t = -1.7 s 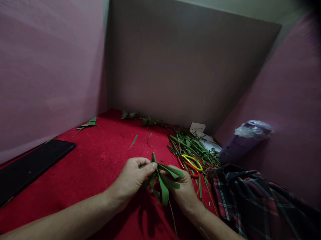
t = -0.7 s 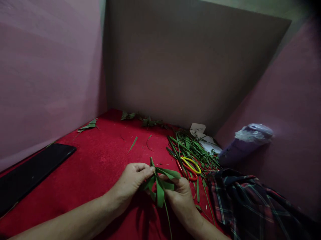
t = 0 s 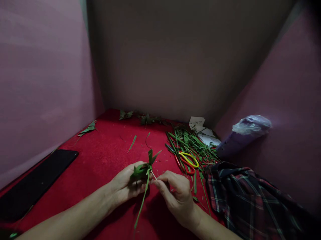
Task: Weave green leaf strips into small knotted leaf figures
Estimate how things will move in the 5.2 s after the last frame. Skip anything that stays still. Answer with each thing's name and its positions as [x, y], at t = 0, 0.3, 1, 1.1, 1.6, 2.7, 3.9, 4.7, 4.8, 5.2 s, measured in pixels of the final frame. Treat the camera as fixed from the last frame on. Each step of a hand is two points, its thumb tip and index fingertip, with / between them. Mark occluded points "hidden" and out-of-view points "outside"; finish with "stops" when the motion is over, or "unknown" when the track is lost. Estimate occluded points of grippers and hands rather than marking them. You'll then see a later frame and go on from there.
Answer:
woven green leaf figure: [147, 169] [147, 169] [157, 165] [159, 163] [155, 168] [155, 169] [156, 171] [156, 170] stops
left hand: [147, 168]/[149, 170] [148, 167]/[152, 173] [145, 158]/[147, 159] [147, 162]/[149, 156] [158, 173]/[156, 173] [156, 175]/[155, 177] [157, 179]/[157, 176] [158, 177]/[156, 174] [157, 175]/[155, 175] [157, 174]/[159, 175]
right hand: [157, 182]/[155, 186] [161, 178]/[157, 182] [167, 172]/[168, 181] [167, 171]/[169, 181] [158, 184]/[159, 187] [159, 180]/[156, 182] [160, 178]/[157, 182] stops

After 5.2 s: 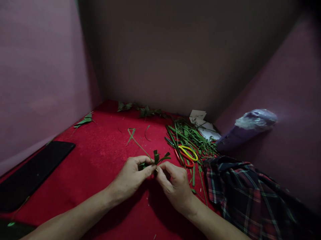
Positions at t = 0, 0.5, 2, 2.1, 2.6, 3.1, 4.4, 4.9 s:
left hand: [156, 167]/[158, 169] [152, 170]/[153, 170] [152, 172]/[156, 165] [152, 171]/[156, 165] [152, 171]/[157, 165] [152, 172]/[159, 165] [154, 172]/[158, 169] [155, 169]/[156, 169]
right hand: [159, 169]/[157, 176] [158, 171]/[156, 176] [158, 173]/[157, 178] [158, 173]/[157, 179] [157, 173]/[156, 178] [158, 173]/[156, 178] [162, 179]/[159, 172] [160, 181]/[154, 178]

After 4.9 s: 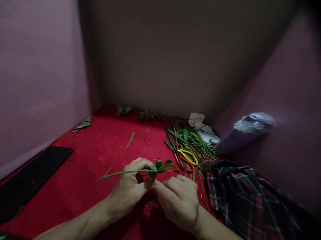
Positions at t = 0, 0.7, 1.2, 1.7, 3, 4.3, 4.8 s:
woven green leaf figure: [157, 169] [155, 175] [154, 177] [153, 185] [155, 175] stops
left hand: [155, 175]/[155, 176] [142, 174]/[150, 165] [144, 175]/[149, 164] [139, 180]/[149, 172] [147, 167]/[145, 159] stops
right hand: [160, 189]/[154, 185] [159, 187]/[156, 188] [160, 187]/[156, 186] [164, 190]/[157, 187] [162, 187]/[155, 178] [159, 185]/[155, 179] [160, 182]/[154, 179]

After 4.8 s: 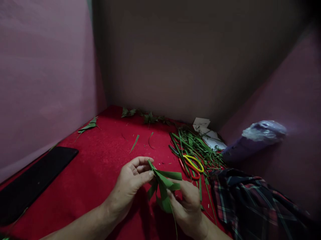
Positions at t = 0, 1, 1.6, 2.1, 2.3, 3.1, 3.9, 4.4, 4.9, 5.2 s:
woven green leaf figure: [162, 181] [162, 183] [161, 180] [160, 181] [159, 181] [160, 181] [160, 181] [159, 181] [153, 176] [152, 175]
left hand: [156, 171]/[152, 161] [156, 173]/[152, 162] [153, 170]/[150, 159] [153, 170]/[150, 160] [153, 170]/[149, 160] [154, 171]/[150, 161] [154, 171]/[151, 161] [155, 172]/[151, 162] [154, 173]/[157, 166] [153, 173]/[155, 166]
right hand: [167, 188]/[162, 186] [167, 188]/[159, 183] [164, 192]/[157, 187] [165, 190]/[155, 185] [166, 189]/[156, 182] [165, 192]/[157, 183] [165, 192]/[158, 191] [166, 192]/[160, 193] [164, 191]/[160, 192] [166, 192]/[164, 187]

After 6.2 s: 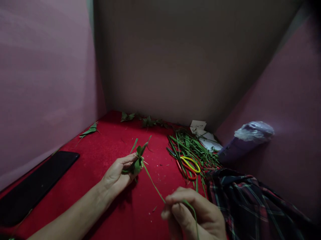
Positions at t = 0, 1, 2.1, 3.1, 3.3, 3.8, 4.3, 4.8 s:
woven green leaf figure: [137, 163] [137, 164] [143, 166] [146, 172] [146, 178] [147, 181] stops
left hand: [136, 158]/[139, 153] [138, 157]/[142, 151] [141, 161]/[145, 152] [143, 156]/[146, 150] [150, 162]/[155, 163] [154, 169]/[158, 169] [153, 171]/[157, 170] [151, 168]/[154, 171]
right hand: [171, 198]/[165, 198] [151, 167]/[154, 172] [155, 165]/[156, 172] [159, 171]/[157, 177] [159, 174]/[154, 177] [158, 172]/[154, 176] [159, 171]/[155, 175] [158, 171]/[153, 172]

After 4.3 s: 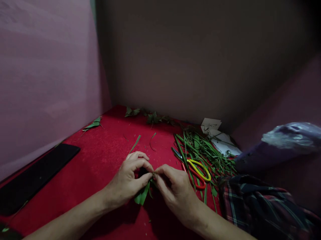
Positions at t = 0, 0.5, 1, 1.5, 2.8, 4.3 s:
left hand: [151, 175]/[155, 175] [150, 171]/[153, 175] [150, 171]/[152, 176] [148, 171]/[152, 173] [153, 174]/[155, 169] [153, 181]/[153, 182]

